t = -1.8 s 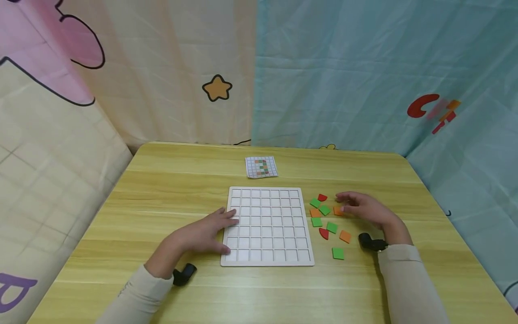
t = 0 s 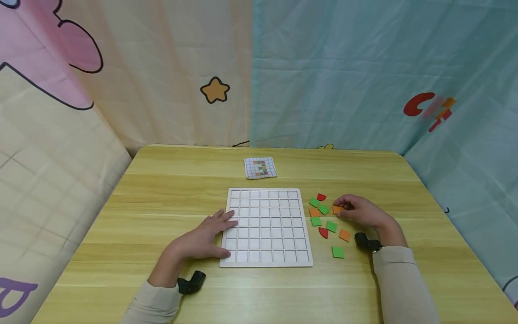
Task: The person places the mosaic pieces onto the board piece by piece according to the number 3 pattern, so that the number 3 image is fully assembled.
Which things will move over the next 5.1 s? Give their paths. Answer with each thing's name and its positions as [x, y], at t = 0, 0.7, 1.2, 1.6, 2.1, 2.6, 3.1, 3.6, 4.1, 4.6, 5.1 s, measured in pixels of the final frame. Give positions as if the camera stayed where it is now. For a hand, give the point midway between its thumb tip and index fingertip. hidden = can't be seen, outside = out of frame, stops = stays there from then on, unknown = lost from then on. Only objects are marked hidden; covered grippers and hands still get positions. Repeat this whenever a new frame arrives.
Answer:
orange square mosaic tile: [338, 211] [337, 210] [337, 211] [337, 210] [336, 210] [336, 210] [338, 208] [334, 204] [324, 199] [313, 194] [300, 192]
right hand: [335, 210] [336, 212] [336, 212] [335, 211] [335, 212] [334, 211] [336, 210] [333, 206] [322, 201] [311, 196] [297, 194]

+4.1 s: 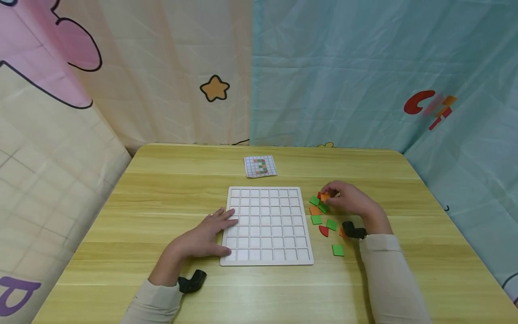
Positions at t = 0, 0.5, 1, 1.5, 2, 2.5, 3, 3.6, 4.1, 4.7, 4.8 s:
orange square mosaic tile: [325, 197] [313, 193] [300, 191] [285, 189] [268, 192] [256, 196] [254, 200] stops
right hand: [323, 199] [311, 195] [297, 192] [281, 191] [264, 193] [252, 198] [250, 202] stops

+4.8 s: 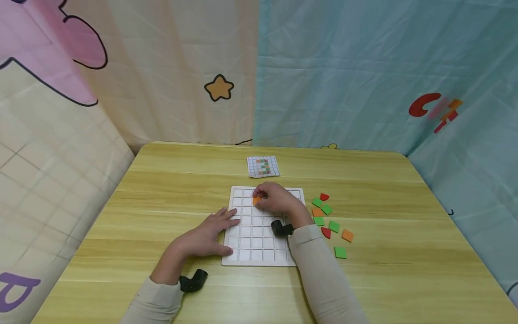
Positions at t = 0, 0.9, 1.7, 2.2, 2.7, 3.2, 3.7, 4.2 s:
right hand: [253, 203] [271, 197] [309, 198] [322, 204] [325, 209] stops

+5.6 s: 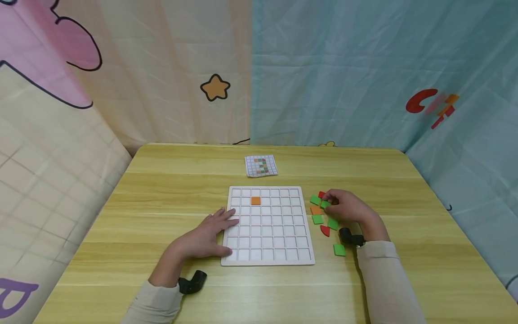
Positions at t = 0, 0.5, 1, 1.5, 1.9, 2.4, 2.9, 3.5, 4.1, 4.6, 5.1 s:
green square mosaic tile: [325, 204] [318, 198] [304, 194] [289, 193] [276, 194] [267, 197] stops
right hand: [324, 207] [319, 199] [302, 195] [286, 195] [273, 196] [264, 200] [263, 201] [263, 202] [276, 192] [298, 190] [315, 189]

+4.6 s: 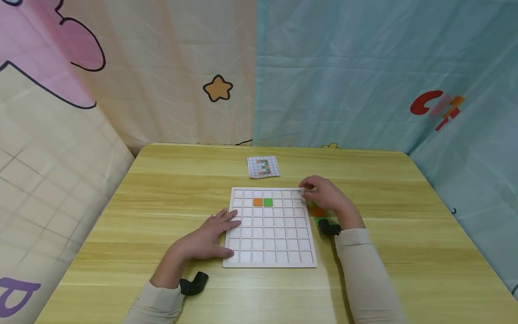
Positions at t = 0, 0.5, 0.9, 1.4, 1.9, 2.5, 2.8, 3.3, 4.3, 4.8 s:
red quarter-circle mosaic tile: [325, 196] [325, 196] [325, 196] [324, 196] [325, 196] [325, 196] [325, 196] [326, 196] [317, 194] [306, 197]
right hand: [300, 192] [318, 191] [323, 195] [323, 196] [322, 197] [323, 198] [324, 198] [323, 197] [315, 196] [302, 200]

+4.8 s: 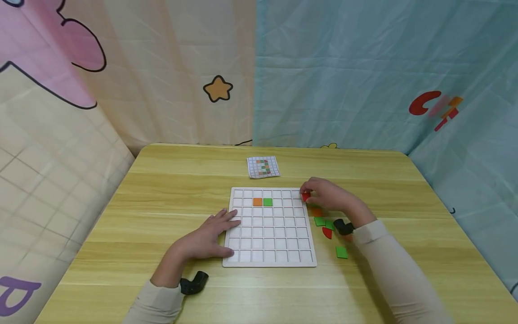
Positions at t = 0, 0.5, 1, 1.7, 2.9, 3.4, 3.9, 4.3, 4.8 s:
red quarter-circle mosaic tile: [306, 196] [296, 201] [290, 200] [287, 197] [278, 203] stops
right hand: [302, 200] [292, 204] [287, 204] [285, 200] [275, 206] stops

